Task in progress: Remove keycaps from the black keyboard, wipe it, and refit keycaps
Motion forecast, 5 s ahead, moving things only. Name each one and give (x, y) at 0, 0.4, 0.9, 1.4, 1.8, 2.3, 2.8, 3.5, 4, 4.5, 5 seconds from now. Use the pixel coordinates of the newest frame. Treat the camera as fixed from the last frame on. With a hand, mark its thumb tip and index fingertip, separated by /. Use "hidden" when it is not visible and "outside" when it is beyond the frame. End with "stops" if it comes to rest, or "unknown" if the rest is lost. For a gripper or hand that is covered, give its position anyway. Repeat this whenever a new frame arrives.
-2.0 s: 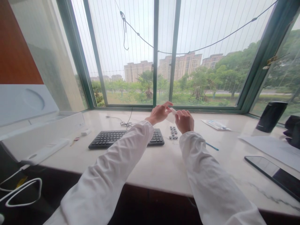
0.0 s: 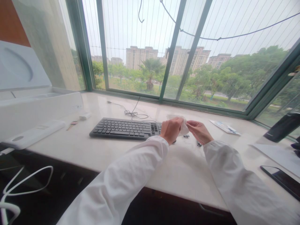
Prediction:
white cleaning wipe: (180, 125) (185, 127) (186, 129) (190, 124) (184, 127) (185, 131) (186, 127) (186, 128) (187, 128) (183, 127) (184, 124)
left hand: (182, 124)/(182, 124) (184, 125)/(185, 123) (187, 125)/(186, 124) (188, 122)/(187, 120) (187, 123)/(183, 122) (186, 126)/(181, 126) (185, 125)/(182, 123) (188, 123)/(184, 123) (188, 124)/(186, 121) (182, 125)/(181, 125) (183, 125)/(185, 121)
right hand: (184, 124)/(182, 124) (187, 123)/(182, 123) (187, 124)/(183, 126) (189, 122)/(185, 122) (188, 123)/(183, 124) (186, 124)/(182, 128) (189, 120)/(183, 124) (190, 122)/(184, 125) (188, 121)/(181, 124) (184, 123)/(181, 126) (187, 120)/(181, 123)

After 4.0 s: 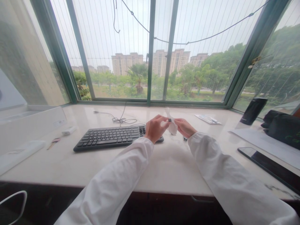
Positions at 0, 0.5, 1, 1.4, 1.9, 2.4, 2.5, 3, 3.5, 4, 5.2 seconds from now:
white cleaning wipe: (172, 126) (169, 125) (170, 122) (169, 123) (171, 122) (172, 146) (171, 152) stops
black keycap: (170, 120) (166, 122) (167, 120) (168, 121) (155, 119) (141, 116) (134, 121) (139, 132) (141, 134) (141, 136) (140, 138)
left hand: (171, 122)/(169, 120) (166, 124)/(166, 124) (167, 124)/(168, 120) (168, 122)/(169, 121) (171, 121)/(171, 119) (141, 119)/(142, 116) (133, 124)/(135, 121) (135, 134)/(139, 133) (137, 135)/(139, 134) (138, 139)/(139, 137) (137, 139)/(140, 140)
right hand: (171, 120)/(166, 123) (168, 122)/(166, 125) (170, 118)/(166, 122) (169, 121)/(166, 122) (172, 118)/(167, 121) (174, 146)/(170, 138) (169, 139)/(165, 134) (139, 134)/(144, 138) (138, 133)/(140, 138) (141, 136)/(140, 136) (141, 138)/(139, 138)

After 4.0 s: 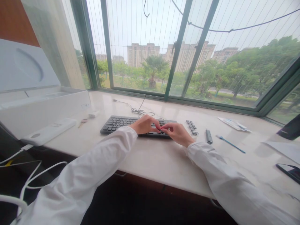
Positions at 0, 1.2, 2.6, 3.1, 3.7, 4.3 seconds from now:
white cleaning wipe: (187, 153) (187, 153) (187, 153) (185, 153) (160, 135) (164, 135)
black keycap: (161, 130) (159, 132) (158, 130) (156, 143) stops
left hand: (160, 132)/(160, 131) (158, 132)/(161, 134) (157, 130)/(158, 130) (155, 144)/(157, 143) (153, 131)/(151, 127) (153, 134)/(153, 128)
right hand: (162, 130)/(160, 130) (162, 132)/(160, 132) (170, 130)/(169, 126) (185, 147)/(182, 147) (162, 134)/(159, 137) (167, 133)/(164, 137)

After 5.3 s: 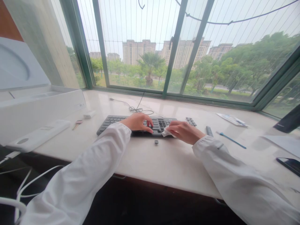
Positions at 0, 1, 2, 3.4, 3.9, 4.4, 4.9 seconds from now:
white cleaning wipe: (166, 132) (162, 130) (160, 123) (162, 121) (163, 124) (165, 123) (164, 122)
left hand: (153, 132)/(152, 127) (153, 132)/(152, 126) (151, 136)/(154, 119) stops
right hand: (170, 131)/(166, 135) (164, 130)/(164, 134) (161, 123)/(160, 124) (164, 120)/(163, 121) (163, 123)/(163, 125) (163, 122)/(162, 123) (165, 119)/(164, 120)

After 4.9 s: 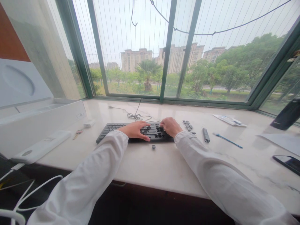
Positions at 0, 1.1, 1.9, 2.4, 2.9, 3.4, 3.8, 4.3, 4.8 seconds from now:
white cleaning wipe: (162, 127) (163, 127) (160, 123) (161, 124) (179, 126) (230, 157) stops
black keycap: (154, 147) (154, 147) (154, 147) (154, 147) (154, 147) (154, 147) (155, 147) (157, 134) (158, 136)
left hand: (149, 140)/(152, 125) (150, 141)/(152, 125) (150, 141)/(151, 123) (149, 140)/(151, 123) (152, 142)/(156, 126) (155, 148)/(153, 141) (155, 147)/(155, 145) (156, 134)/(154, 134) (157, 137)/(156, 135)
right hand: (163, 124)/(162, 126) (161, 126)/(162, 127) (160, 123)/(159, 125) (162, 124)/(161, 124) (172, 120)/(170, 125) (193, 134)/(191, 135) (162, 127)/(161, 128) (159, 133)/(159, 135) (157, 134)/(159, 137)

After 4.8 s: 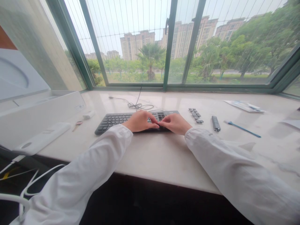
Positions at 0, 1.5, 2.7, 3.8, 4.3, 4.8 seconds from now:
left hand: (159, 126)/(157, 124) (158, 126)/(157, 126) (156, 126)/(155, 130) (156, 126)/(154, 129) (156, 123)/(155, 125) (155, 122)/(153, 123)

